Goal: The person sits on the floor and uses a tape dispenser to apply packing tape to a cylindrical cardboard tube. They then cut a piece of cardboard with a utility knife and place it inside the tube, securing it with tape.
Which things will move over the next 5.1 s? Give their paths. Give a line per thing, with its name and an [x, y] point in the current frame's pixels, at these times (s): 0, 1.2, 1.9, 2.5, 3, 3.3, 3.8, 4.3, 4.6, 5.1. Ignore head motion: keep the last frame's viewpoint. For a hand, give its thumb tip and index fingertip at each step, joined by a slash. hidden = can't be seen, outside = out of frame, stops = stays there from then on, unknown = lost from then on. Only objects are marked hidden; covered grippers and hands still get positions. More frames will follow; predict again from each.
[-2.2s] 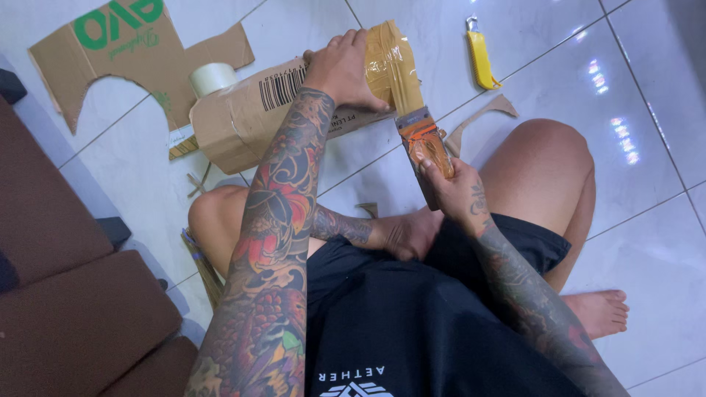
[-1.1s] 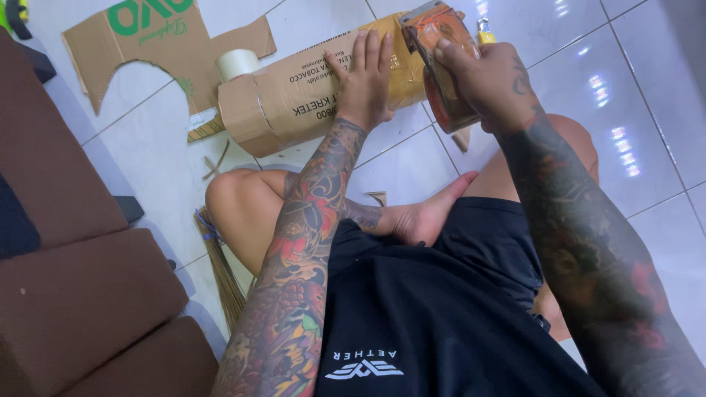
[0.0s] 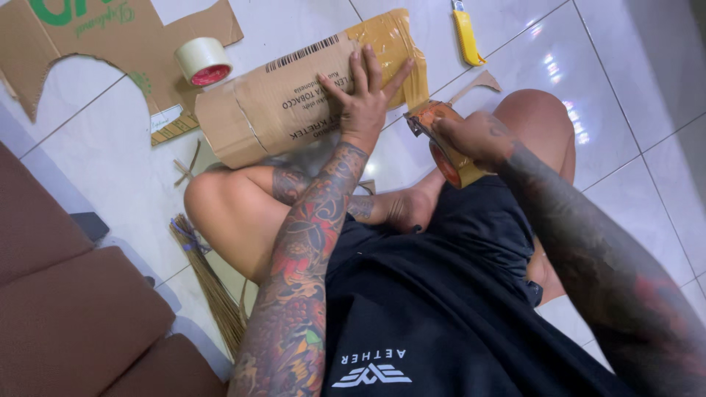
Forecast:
taped cardboard tube: [309, 90] [301, 82] [318, 75] [437, 66] [410, 75] [421, 79] [423, 84] [426, 81] [420, 78] [416, 73]
orange tape dispenser: [448, 141] [462, 112] [512, 46] stops
left hand: [377, 85]/[409, 56] [421, 68]/[364, 4] [390, 67]/outside [431, 151]/[341, 116] [398, 177]/[380, 116] [429, 173]/[395, 157] [434, 170]/[408, 158] [419, 151]/[411, 148] [414, 151]/[412, 124] [446, 145]/[412, 81]
right hand: [437, 120]/[456, 144] [435, 129]/[455, 132] [394, 79]/[380, 73] [476, 110]/[508, 13] [458, 154]/[475, 69] [446, 169]/[448, 139] [456, 166]/[454, 157] [459, 157]/[463, 117] [448, 119]/[448, 79] [457, 159]/[515, 67]

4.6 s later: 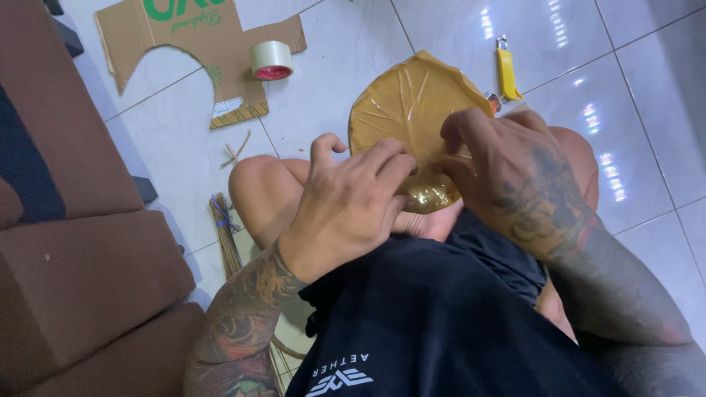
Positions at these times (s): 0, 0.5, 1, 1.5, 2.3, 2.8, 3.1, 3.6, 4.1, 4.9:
taped cardboard tube: [421, 132] [418, 127] [413, 144] [407, 156] [397, 171] [399, 154] [403, 163] [411, 171] [404, 165] [416, 175]
left hand: [405, 199]/[408, 173] [438, 199]/[413, 134] [424, 187]/[411, 147] [408, 173]/[452, 51] [430, 148]/[451, 95] [425, 130]/[394, 63] [431, 136]/[393, 86] [443, 150]/[429, 79] [436, 142]/[374, 24] [422, 150]/[422, 93]
right hand: [445, 173]/[449, 138] [449, 213]/[519, 135] [421, 227]/[488, 142] [461, 230]/[477, 131] [446, 197]/[478, 113] [416, 204]/[456, 102] [408, 215]/[472, 117] [426, 194]/[458, 77] [424, 191]/[437, 103] [453, 191]/[457, 101]

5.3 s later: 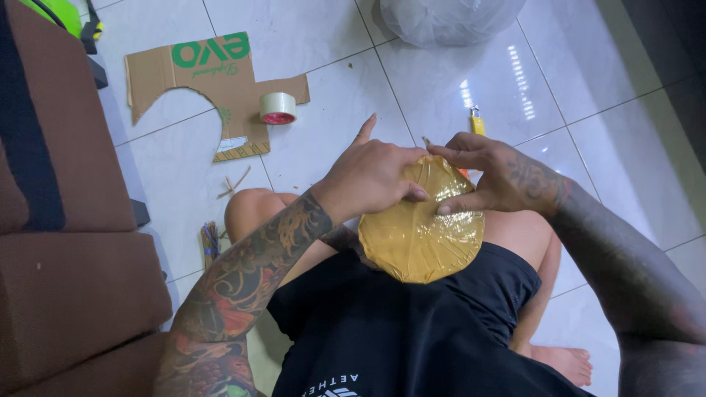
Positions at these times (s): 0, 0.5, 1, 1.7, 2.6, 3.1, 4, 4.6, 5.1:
taped cardboard tube: [419, 218] [420, 218] [419, 219] [427, 218] [423, 201] [422, 202] [445, 229] stops
left hand: [427, 199]/[428, 161] [422, 187]/[426, 146] [427, 189]/[428, 151] [434, 201]/[423, 142] [433, 178]/[388, 148] [408, 197]/[403, 150] [427, 208]/[390, 157] [426, 210]/[417, 172] [425, 229]/[396, 185]
right hand: [447, 219]/[431, 150] [437, 217]/[434, 164] [440, 211]/[437, 160] [440, 220]/[457, 140] [439, 178]/[452, 119] [454, 200]/[452, 120] [461, 226]/[449, 149] [459, 224]/[446, 184] [439, 235]/[423, 177]

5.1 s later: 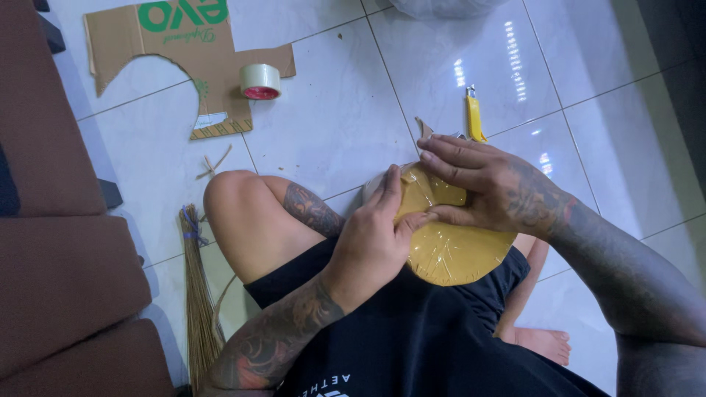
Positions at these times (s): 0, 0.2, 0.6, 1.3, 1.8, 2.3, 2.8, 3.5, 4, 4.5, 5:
taped cardboard tube: [443, 221] [439, 224] [444, 216] [442, 213] [452, 215] [438, 222] [435, 235] [399, 230] [379, 121] [406, 120] [401, 115]
left hand: [423, 215]/[393, 165] [427, 219]/[411, 174] [430, 208]/[408, 153] [444, 231]/[415, 156] [431, 263]/[432, 164] [418, 175]/[422, 161] [382, 190]/[394, 172] [326, 244]/[330, 230] [329, 105]/[311, 79] [355, 116]/[312, 66] [404, 85]/[388, 63]
right hand: [436, 221]/[423, 157] [436, 222]/[425, 170] [443, 203]/[422, 162] [436, 180]/[432, 135] [509, 161]/[496, 83] [449, 163]/[438, 155] [498, 187]/[462, 167] [424, 314]/[447, 209] [428, 82]/[429, 83] [487, 72]/[464, 54] [383, 227]/[364, 211]

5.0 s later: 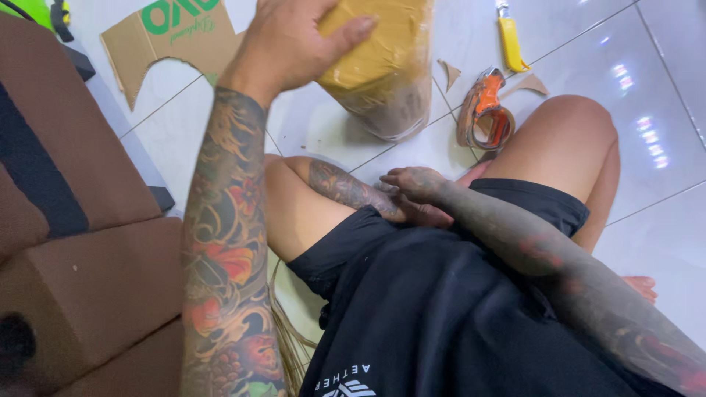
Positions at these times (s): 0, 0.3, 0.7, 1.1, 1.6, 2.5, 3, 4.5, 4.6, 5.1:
taped cardboard tube: [373, 61] [369, 60] [387, 80] [387, 93] [381, 99] [396, 104] [398, 123] [391, 93] [400, 89] [409, 105]
small cardboard scrap: hidden hidden [473, 124] [434, 3] [374, 95] [347, 15] hidden [469, 60] [454, 79] [462, 83]
left hand: [366, 25]/[347, 7] [342, 21]/outside [405, 94]/[372, 19] [400, 108]/[347, 62] [379, 116]/[306, 96] [389, 107]/[303, 74] [387, 115]/[299, 60] [374, 104]/[332, 71] [388, 105]/[337, 74] [434, 61]/[435, 17]
right hand: [403, 194]/[381, 182] [387, 196]/[383, 195] [482, 136]/[475, 113] [443, 22]/[445, 2] [393, 105]/[396, 102] [372, 30]/[346, 14] [388, 111]/[351, 109] [485, 76]/[469, 56] [480, 106]/[461, 82] [493, 120]/[479, 95]

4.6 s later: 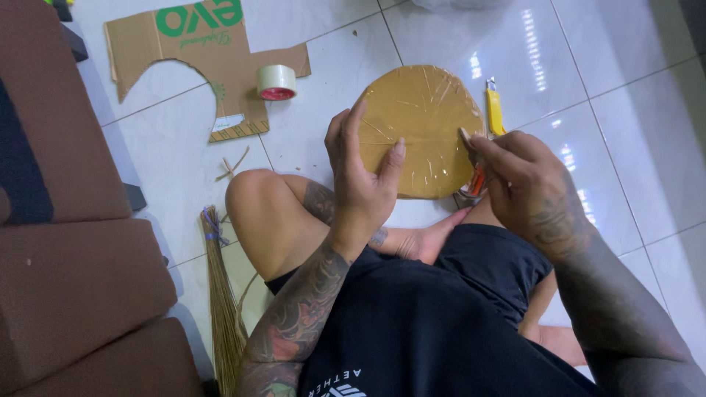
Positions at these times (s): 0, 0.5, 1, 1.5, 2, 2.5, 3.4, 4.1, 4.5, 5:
taped cardboard tube: [417, 135] [420, 149] [431, 144] [425, 140] [420, 145] [424, 147] [414, 159] [407, 150] [375, 113] [319, 124]
small cardboard scrap: [466, 136] [473, 141] [482, 121] [407, 183] [414, 164] [404, 162] [382, 91] hidden hidden hidden
left hand: [401, 146]/[360, 106] [452, 116]/[460, 77] [423, 96]/[407, 65] [414, 96]/[400, 66] [409, 95]/[401, 68] [380, 72]/[402, 77] [363, 86]/[362, 44] [399, 109]/[373, 84] [312, 45]/[304, 27] [186, 96]/[199, 88]
right hand: [484, 166]/[472, 141] [494, 181]/[487, 156] [515, 137]/[508, 120] [421, 230]/[418, 185] [445, 198]/[422, 153] [428, 209]/[410, 138] [418, 130]/[393, 104] [432, 247]/[408, 235] [448, 144]/[457, 126] [426, 222]/[429, 210]

